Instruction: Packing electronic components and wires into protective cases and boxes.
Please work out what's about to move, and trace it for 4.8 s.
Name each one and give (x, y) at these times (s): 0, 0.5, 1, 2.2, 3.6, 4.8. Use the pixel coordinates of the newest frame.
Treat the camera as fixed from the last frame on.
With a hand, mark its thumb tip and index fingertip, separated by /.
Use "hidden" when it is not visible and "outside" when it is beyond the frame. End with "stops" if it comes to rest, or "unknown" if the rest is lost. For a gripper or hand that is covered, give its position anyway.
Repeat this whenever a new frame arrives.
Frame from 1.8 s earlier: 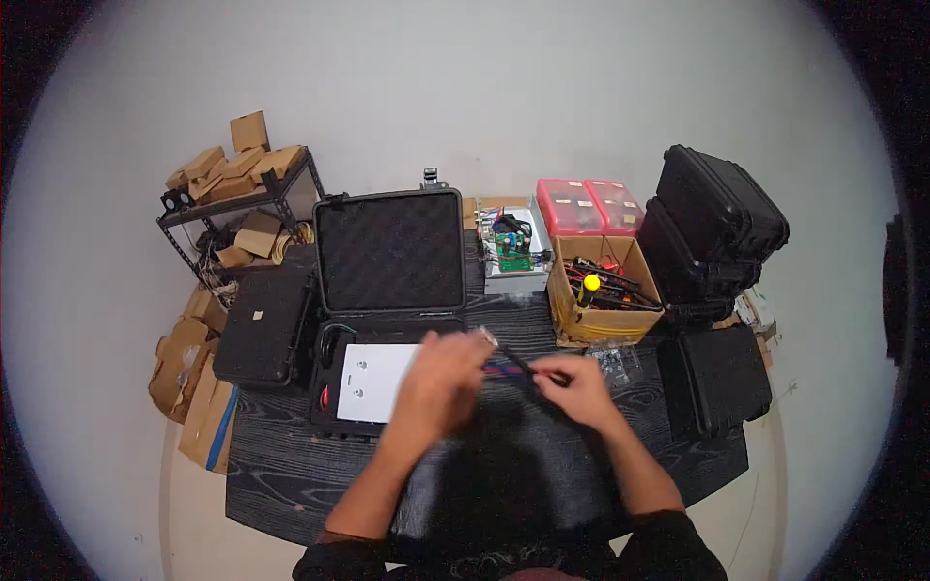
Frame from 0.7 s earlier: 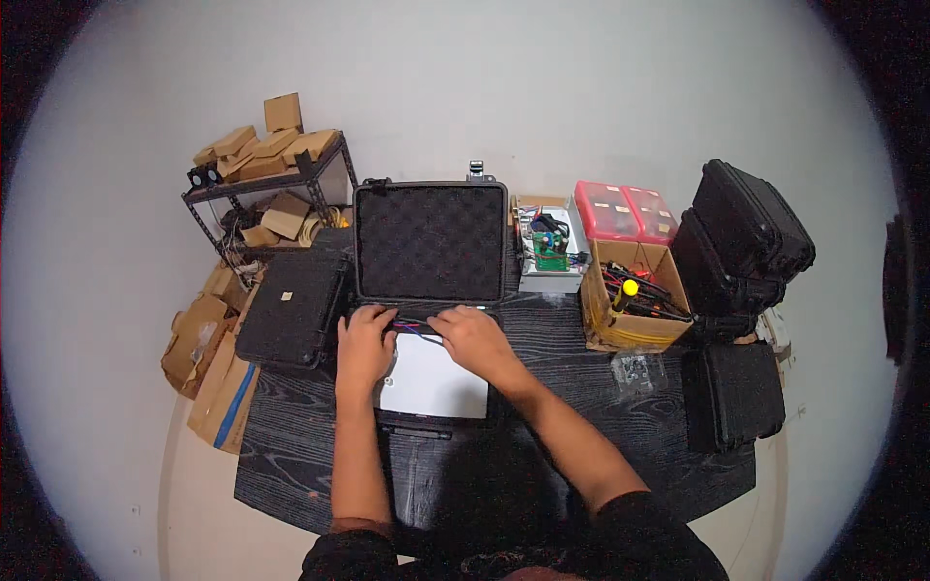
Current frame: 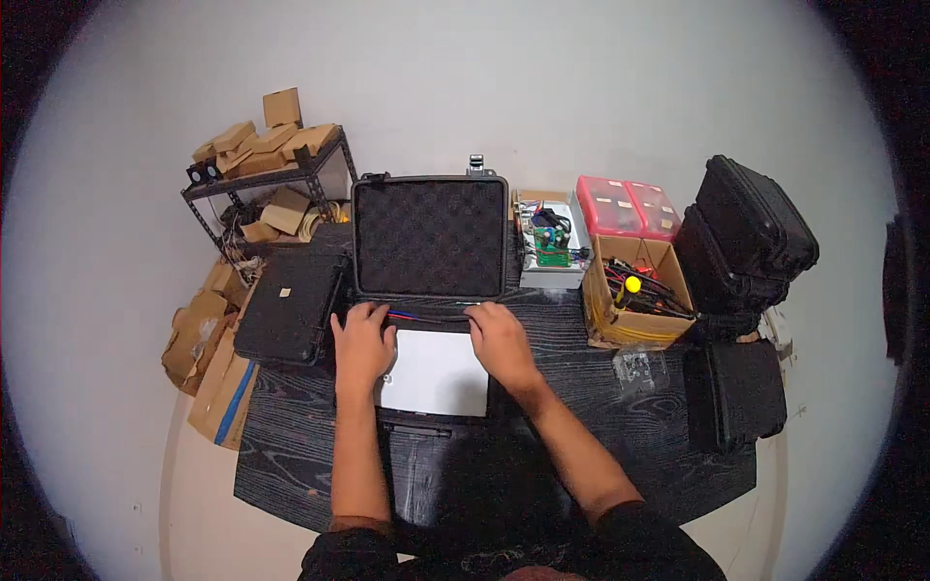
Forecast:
black cable with metal connector: hidden hidden hidden hidden (658, 299) (596, 394)
left hand: (390, 329)/(384, 309) (384, 329)/(380, 308) (385, 333)/(384, 313) (377, 338)/(387, 316) (442, 344)/(420, 319) (533, 395)/(534, 366)
right hand: (476, 322)/(471, 312) (478, 322)/(471, 313) (459, 329)/(457, 319) (437, 337)/(429, 321) (673, 309)/(678, 309) (609, 422)/(615, 417)

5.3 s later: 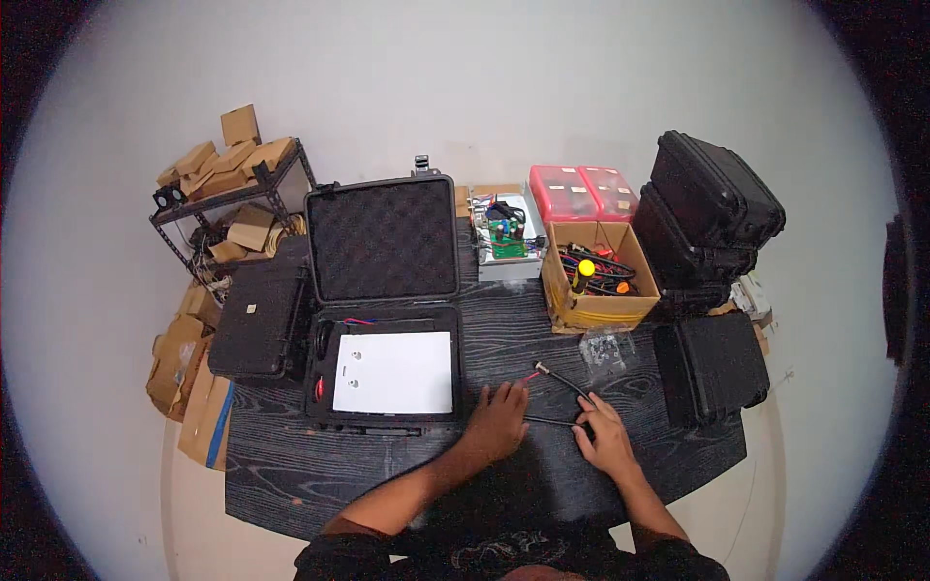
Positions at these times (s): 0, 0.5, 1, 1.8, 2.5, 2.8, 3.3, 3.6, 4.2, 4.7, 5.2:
black cable with metal connector: (567, 399) (557, 392) (554, 423) (387, 314) (369, 325) (367, 319) (369, 321) (371, 320) (389, 317) (389, 320) (373, 320)
left hand: (524, 425)/(523, 390) (533, 431)/(540, 423) (538, 425)/(551, 412) (371, 328)/(378, 306) (337, 336)/(345, 314) (336, 334)/(341, 309) (332, 334)/(332, 314) (345, 335)/(335, 316) (357, 337)/(354, 314) stops
right hand: (577, 429)/(582, 420) (561, 431)/(564, 396) (556, 436)/(555, 418) (408, 324)/(402, 307) (389, 331)/(384, 320) (384, 320)/(382, 316) (395, 316)/(395, 311) (400, 323)/(398, 322) (432, 316)/(430, 307) (428, 326)/(432, 324) (397, 332)/(394, 329)

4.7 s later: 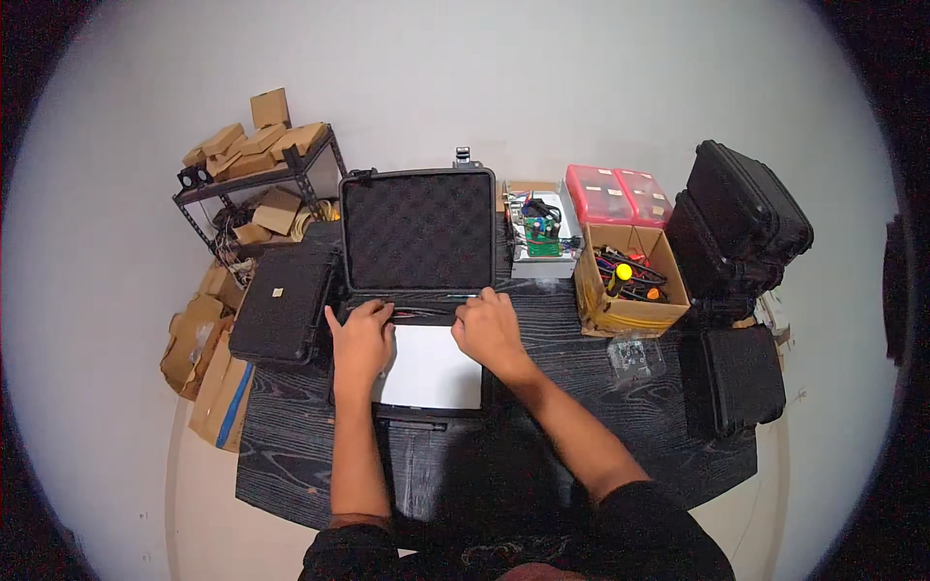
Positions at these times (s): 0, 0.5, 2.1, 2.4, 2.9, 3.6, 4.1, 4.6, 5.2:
black foam-lined hard case: (417, 330) (417, 330) (417, 330) (417, 330) (417, 330) (419, 326) (414, 346) (411, 353) (411, 355)
left hand: (388, 327)/(389, 308) (386, 323)/(388, 304) (385, 333)/(383, 310) (388, 333)/(384, 308) (333, 292)/(347, 274) (344, 294)/(291, 255) (319, 326)/(300, 295) (339, 417)/(335, 400) (332, 396)/(328, 379)
right hand: (460, 319)/(464, 318) (428, 323)/(425, 320) (429, 325)/(429, 320) (430, 326)/(424, 315) (489, 251)/(499, 215) (498, 262)/(505, 231) (496, 331)/(500, 289) (505, 403)/(488, 367) (455, 415)/(464, 353)

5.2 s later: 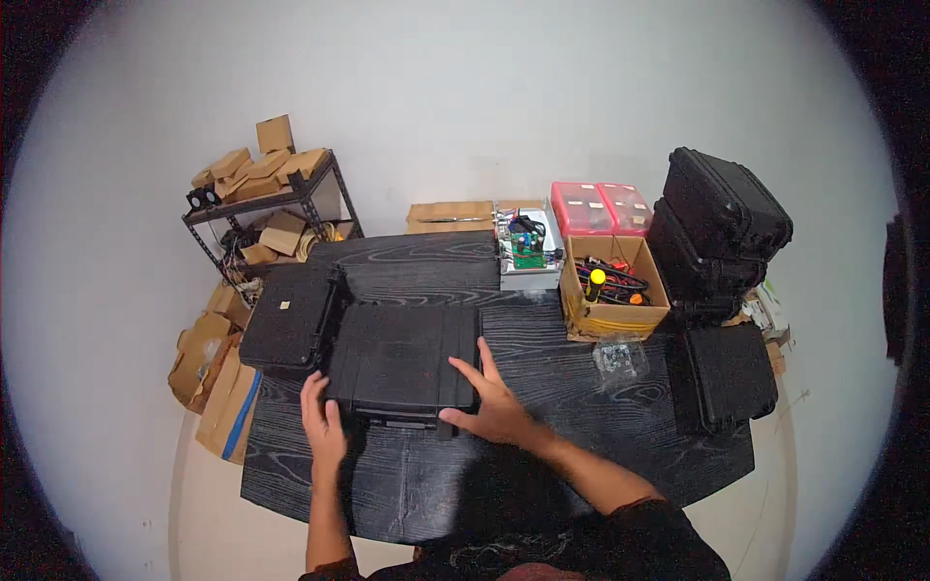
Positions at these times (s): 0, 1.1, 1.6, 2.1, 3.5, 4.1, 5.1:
black foam-lined hard case: (405, 363) (482, 388) (484, 389) (483, 388) (481, 392) (648, 396) (756, 354)
left hand: (332, 399)/(330, 384) (418, 404)/(407, 379) (452, 453)/(440, 379) (440, 462)/(439, 386) (365, 373)/(406, 374) (573, 438)/(534, 373) (735, 397)/(697, 337)
right hand: (444, 415)/(452, 358) (523, 465)/(535, 411) (521, 466)/(530, 407) (521, 463)/(532, 412) (515, 463)/(556, 403) (702, 441)/(702, 430) (792, 403)/(773, 394)

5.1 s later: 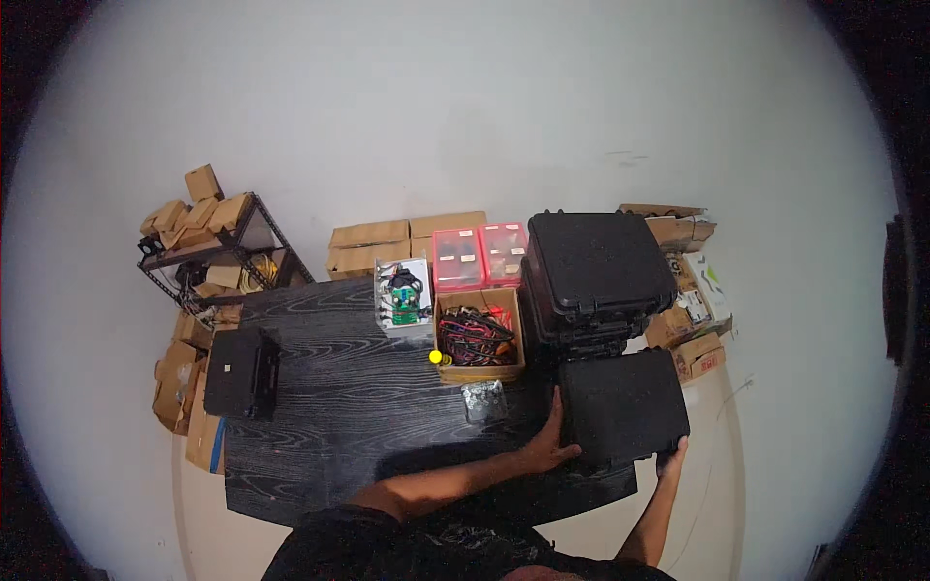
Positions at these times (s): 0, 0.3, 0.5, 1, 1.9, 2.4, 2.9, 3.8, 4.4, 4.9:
open metal chassis with green circuit board: (403, 293) (403, 293) (403, 293) (403, 293) (403, 293) (407, 294) (394, 298) (394, 314) (389, 343) (381, 346)
white-topped metal enclosure: (407, 328) (407, 328) (407, 328) (407, 328) (407, 328) (412, 334) (401, 336) (387, 344) (386, 372) (370, 363)
left hand: (585, 448)/(557, 387) (583, 437)/(557, 377) (574, 405)/(551, 366) (563, 381)/(553, 364) (393, 386)/(397, 389) (391, 307)/(404, 313) (388, 323)/(400, 331) (360, 323)/(362, 313) (356, 376)/(352, 363) (363, 382)/(353, 360)
right hand: (685, 435)/(673, 417) (683, 425)/(670, 410) (685, 423)/(673, 408) (683, 428)/(669, 415) (451, 455)/(453, 442) (407, 361)/(427, 342) (386, 356)/(419, 335) (413, 356)/(428, 331) (431, 372)/(436, 350) (421, 377)/(434, 350)

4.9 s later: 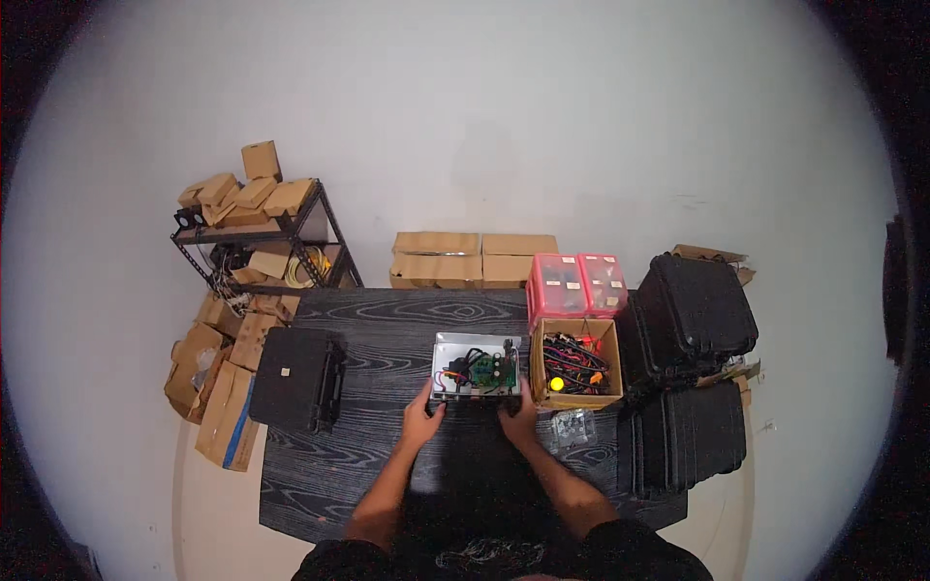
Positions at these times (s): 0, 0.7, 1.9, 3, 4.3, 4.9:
open metal chassis with green circuit board: (477, 367) (477, 408) (478, 437) (476, 438) (477, 448) (477, 448)
left hand: (439, 402)/(430, 378) (435, 440)/(428, 418) (435, 467)/(436, 450) (433, 460)/(430, 445) (439, 473)/(442, 457) (520, 438)/(527, 442)
right hand: (501, 401)/(520, 374) (510, 443)/(519, 423) (516, 466)/(520, 449) (507, 462)/(515, 448) (535, 458)/(539, 443) (572, 416)/(573, 413)

